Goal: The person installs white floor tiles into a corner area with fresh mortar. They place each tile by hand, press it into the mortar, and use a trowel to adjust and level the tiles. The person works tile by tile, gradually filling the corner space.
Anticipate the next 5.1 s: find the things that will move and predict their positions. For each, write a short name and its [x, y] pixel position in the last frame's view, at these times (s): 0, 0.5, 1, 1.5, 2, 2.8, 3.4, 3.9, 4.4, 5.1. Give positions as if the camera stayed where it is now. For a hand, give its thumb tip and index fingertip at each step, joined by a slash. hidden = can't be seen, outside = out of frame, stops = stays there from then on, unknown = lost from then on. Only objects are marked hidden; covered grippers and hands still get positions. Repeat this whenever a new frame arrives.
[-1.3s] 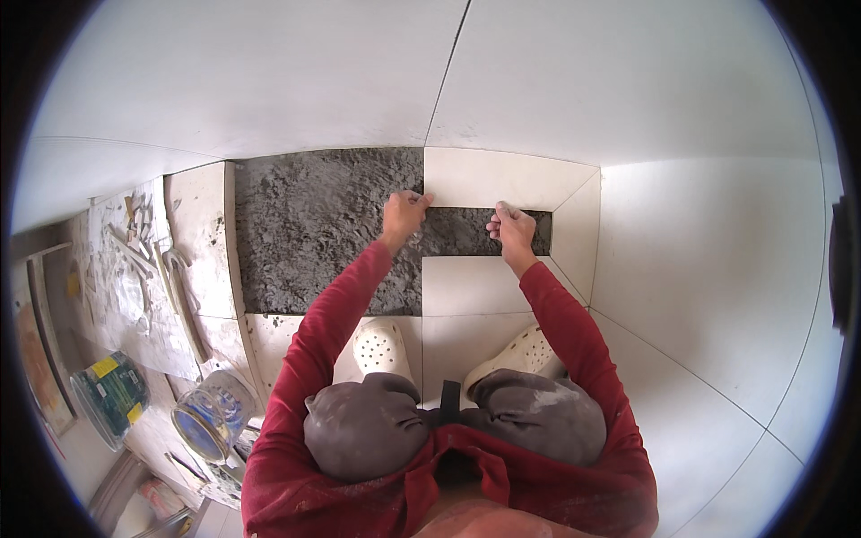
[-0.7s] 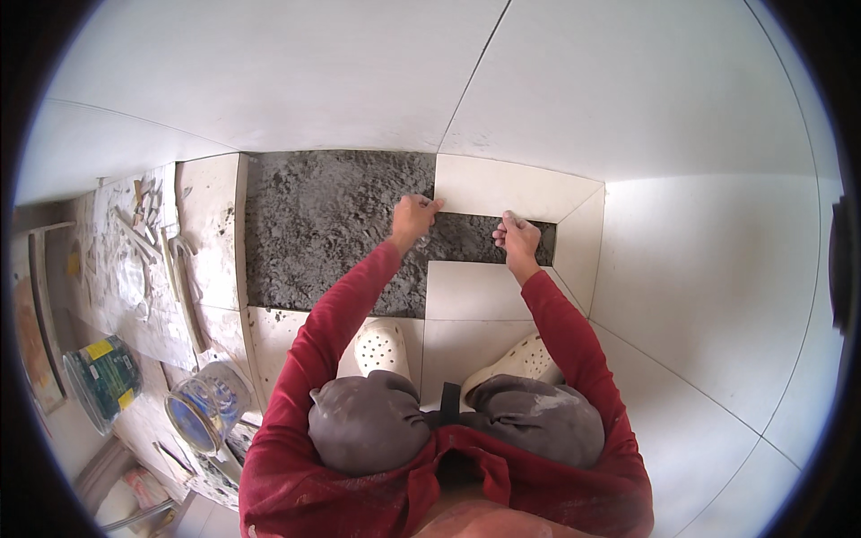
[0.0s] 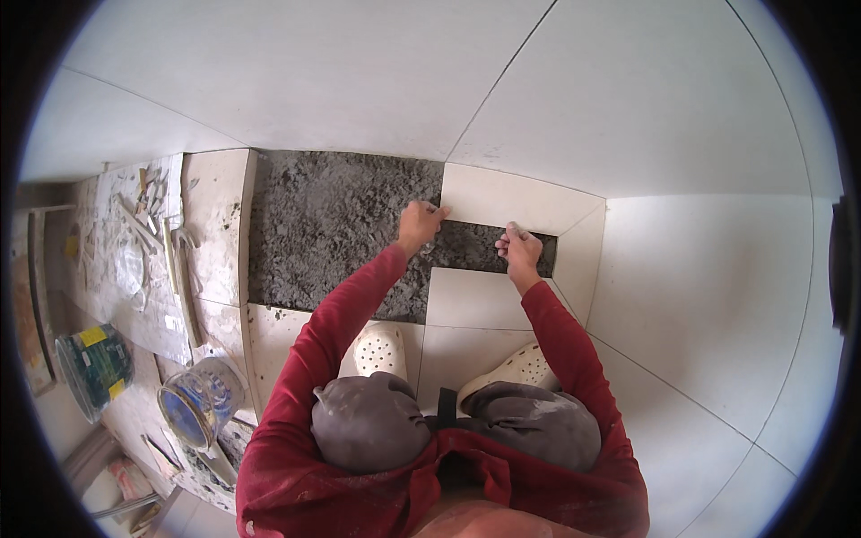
steel trowel with yellow-tipped handle: hidden hidden hidden hidden hidden [518, 467] [497, 469] [501, 477] [580, 377] [598, 284]
left hand: [448, 209]/[438, 221] [432, 259]/[421, 254] [421, 273]/[409, 255] [417, 277]/[408, 257] [416, 275]/[409, 255] [432, 248]/[440, 233] [454, 280]/[467, 269] [455, 281]/[464, 265] [533, 260]/[539, 242] [536, 262]/[548, 238]
right hand: [508, 223]/[503, 230] [530, 328]/[532, 321] [536, 421]/[542, 423] [551, 382]/[563, 376] [555, 385]/[562, 381] [498, 456]/[497, 459] [468, 468]/[473, 472] [501, 479]/[504, 482] [566, 393]/[559, 392] [584, 290]/[580, 290]

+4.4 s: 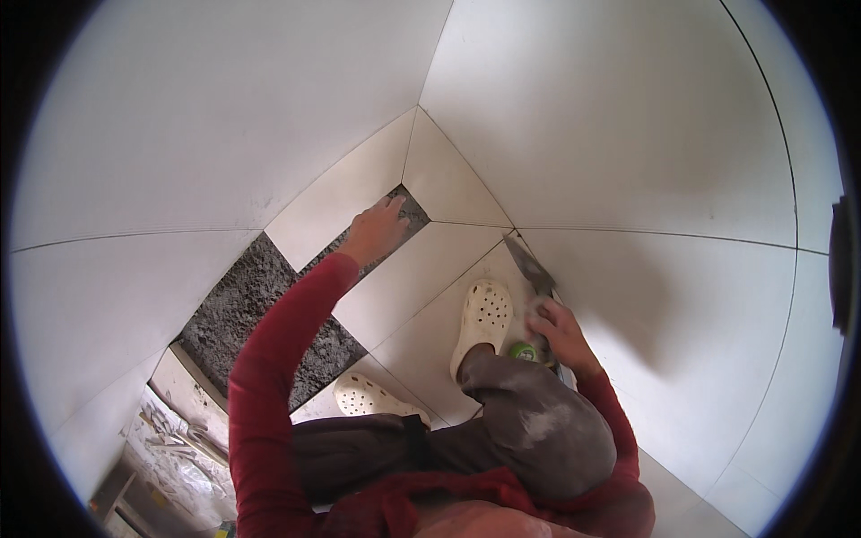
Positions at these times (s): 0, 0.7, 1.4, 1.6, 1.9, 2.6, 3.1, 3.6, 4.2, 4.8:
steel trowel with yellow-tipped handle: [541, 284] [484, 184] [484, 177] [486, 176] [489, 176] [487, 175] [487, 177] [485, 179] [439, 189] [428, 185]
left hand: [404, 223]/[398, 201] [415, 218]/[406, 188] [416, 219]/[408, 188] [416, 220]/[408, 188] [416, 220]/[408, 187] [414, 212]/[402, 187] [411, 204]/[404, 187] stops
right hand: [534, 315]/[530, 315] [472, 204]/[469, 207] [476, 189]/[475, 193] [479, 186]/[479, 192] [482, 187]/[481, 192] [483, 186]/[483, 193] [482, 187]/[481, 193] [476, 194]/[474, 200] [454, 213]/[450, 192] [453, 207]/[445, 189]

